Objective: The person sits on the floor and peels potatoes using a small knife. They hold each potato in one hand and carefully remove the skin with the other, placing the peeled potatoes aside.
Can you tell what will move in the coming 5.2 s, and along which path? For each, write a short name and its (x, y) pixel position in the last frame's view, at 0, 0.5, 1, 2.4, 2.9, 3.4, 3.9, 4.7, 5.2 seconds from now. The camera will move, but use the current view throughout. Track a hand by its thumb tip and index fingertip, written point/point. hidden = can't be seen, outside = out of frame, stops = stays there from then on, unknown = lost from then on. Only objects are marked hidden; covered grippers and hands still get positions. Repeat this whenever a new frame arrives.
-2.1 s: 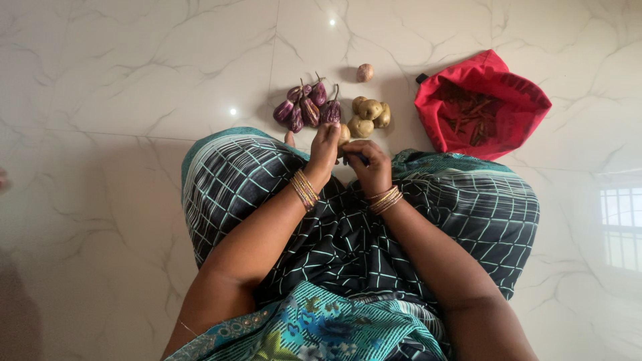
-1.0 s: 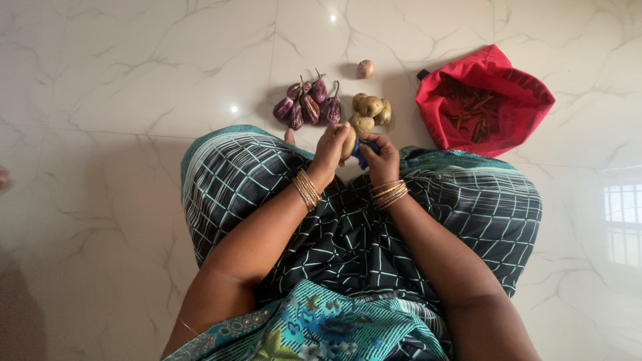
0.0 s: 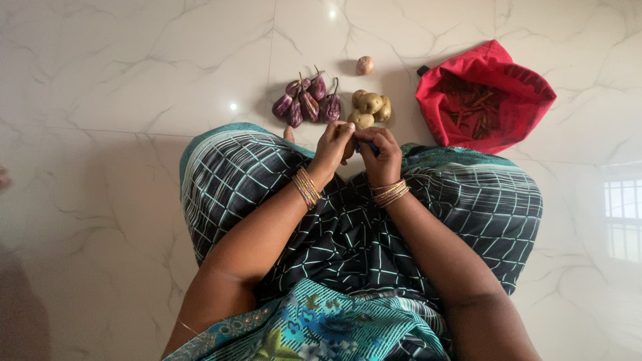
right hand: (361, 143)/(359, 135) (361, 144)/(359, 135) (361, 143)/(359, 135) (358, 147)/(356, 138) (366, 139)/(366, 130) (366, 140)/(367, 131) (363, 143)/(363, 135) (374, 135)/(374, 127) (366, 141)/(367, 133)

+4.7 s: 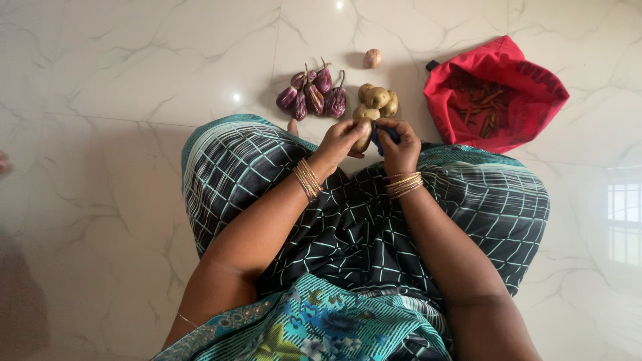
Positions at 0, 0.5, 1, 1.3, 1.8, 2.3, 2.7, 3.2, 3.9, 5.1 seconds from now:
light brown potato: (362, 135) (358, 134) (354, 124) (360, 132) (359, 134) (350, 123) (359, 130) (362, 134) stops
small blue peeler knife: (383, 137) (381, 139) (371, 143) (382, 137) (380, 137) (369, 142) (380, 137) stops
left hand: (364, 125)/(368, 129) (361, 124)/(364, 119) (354, 115)/(357, 118) (362, 124)/(363, 125) (363, 123)/(363, 124) (357, 121)/(352, 116) (363, 128)/(362, 124) (363, 129)/(366, 127) (359, 124)/(364, 121) (359, 123)/(360, 122)
right hand: (379, 130)/(379, 122) (371, 136)/(372, 128) (363, 141)/(363, 133) (376, 129)/(378, 121) (374, 135)/(374, 127) (363, 140)/(363, 131) (376, 128)/(377, 121) (379, 127)/(380, 121) stops

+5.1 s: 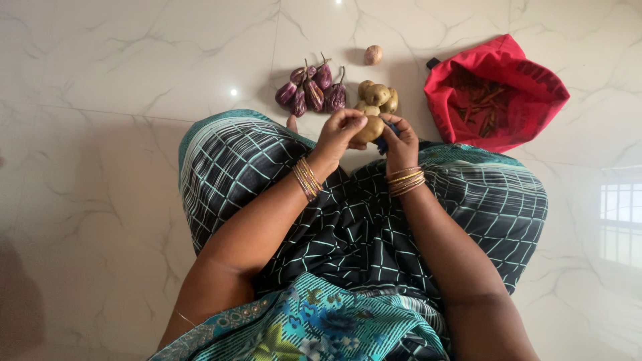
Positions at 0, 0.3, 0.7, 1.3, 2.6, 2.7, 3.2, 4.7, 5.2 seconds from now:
light brown potato: (368, 128) (362, 121) (359, 122) (358, 120) (359, 124) (359, 124) (366, 127) (351, 120) (364, 128)
left hand: (362, 119)/(362, 118) (353, 113)/(352, 112) (356, 113)/(353, 111) (352, 111)/(351, 111) (360, 118)/(351, 108) (358, 117)/(353, 108) (366, 118)/(366, 108) (357, 108)/(357, 103) (358, 113)/(361, 107)
right hand: (384, 125)/(383, 116) (374, 129)/(374, 123) (379, 127)/(380, 119) (375, 130)/(375, 121) (379, 126)/(378, 117) (376, 128)/(378, 117) (383, 126)/(386, 115) (366, 134)/(364, 127) (370, 132)/(375, 116)

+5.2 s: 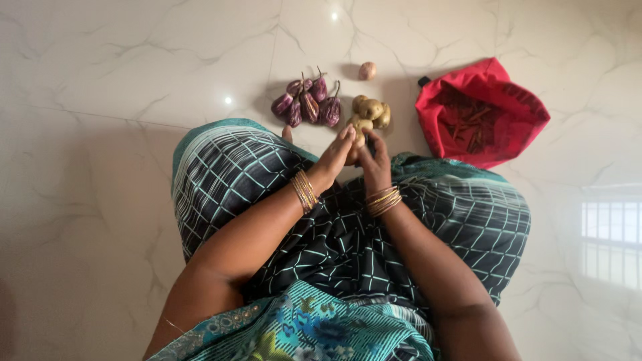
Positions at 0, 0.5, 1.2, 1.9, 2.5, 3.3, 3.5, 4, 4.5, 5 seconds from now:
light brown potato: (355, 143) (376, 149) (375, 147) (374, 141) (351, 141) (350, 147) (356, 151) (351, 146) stops
small blue peeler knife: (370, 146) hidden hidden hidden (381, 146) (377, 142) (382, 154) (376, 154) (376, 153) (372, 150)
left hand: (350, 129)/(353, 122) (307, 112)/(305, 98) (305, 159)/(300, 150) (358, 151)/(364, 154) (341, 135)/(348, 132) (348, 143)/(350, 135) (354, 147)/(354, 137) (351, 144)/(348, 134) stops
right hand: (360, 147)/(366, 132) (377, 143)/(384, 128) (377, 140)/(383, 127) (377, 134)/(386, 118) (382, 146)/(389, 131) (375, 153)/(368, 147) (379, 149)/(375, 139) (372, 151)/(369, 138) stops

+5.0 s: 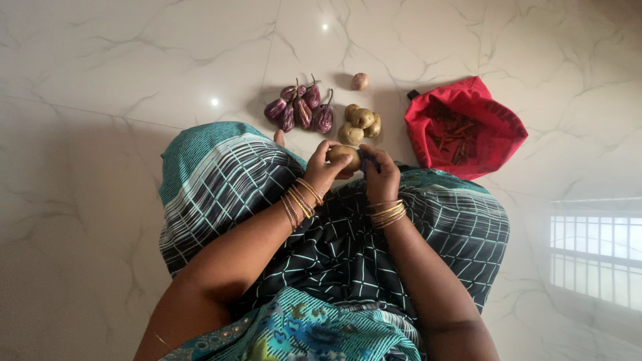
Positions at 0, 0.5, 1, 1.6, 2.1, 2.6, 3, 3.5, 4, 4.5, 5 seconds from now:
light brown potato: (343, 158) (344, 159) (344, 155) (347, 160) (344, 160) (342, 157) (341, 157) (343, 158) (343, 158) (346, 165) (350, 171)
small blue peeler knife: (368, 161) (367, 163) (363, 166) (368, 160) (365, 161) (359, 163) (356, 163) (357, 161) (357, 161) (361, 158) (347, 164)
left hand: (348, 157)/(342, 148) (349, 158)/(343, 149) (353, 159)/(343, 146) (357, 168)/(344, 152) (355, 165)/(346, 155) (352, 166)/(344, 151) (351, 164)/(343, 148) (352, 166)/(343, 151) (350, 167)/(344, 148) (351, 178)/(344, 147) (336, 176)/(331, 173)
right hand: (366, 160)/(364, 147) (367, 162)/(364, 149) (362, 163)/(360, 150) (366, 162)/(365, 146) (365, 162)/(363, 147) (363, 162)/(358, 152) (360, 163)/(357, 151) (364, 162)/(357, 149) (362, 161)/(357, 150) (353, 158)/(353, 148) (343, 168)/(339, 160)

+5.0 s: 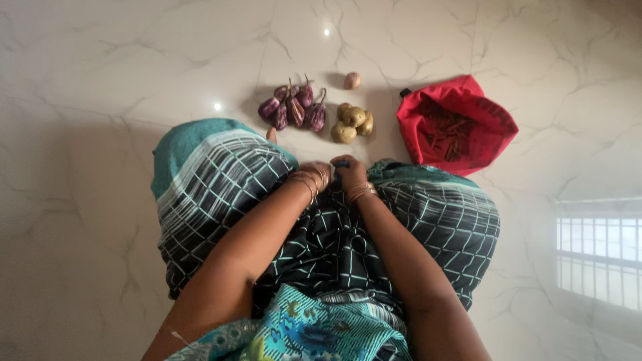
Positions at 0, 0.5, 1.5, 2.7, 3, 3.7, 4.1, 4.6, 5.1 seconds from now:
light brown potato: (345, 171) (349, 177) (345, 173) (327, 152) (335, 155) (327, 151) (333, 156) (325, 151) (328, 159)
small blue peeler knife: (342, 164) (377, 151) hidden (343, 152) (359, 157) (327, 170) (341, 163) (333, 170) (339, 162)
left hand: (331, 177)/(326, 174) (310, 167)/(298, 157) (313, 168)/(298, 160) (325, 132)/(339, 141) (329, 149)/(340, 144) (325, 147)/(332, 143) (330, 151)/(336, 147) (323, 146)/(327, 142) (327, 152)/(331, 146)
right hand: (338, 169)/(333, 161) (377, 155)/(373, 147) (340, 170)/(349, 164) (340, 164)/(339, 135) (363, 161)/(357, 146) (338, 180)/(328, 171) (349, 171)/(343, 160) (340, 171)/(335, 162) (344, 169)/(340, 157)

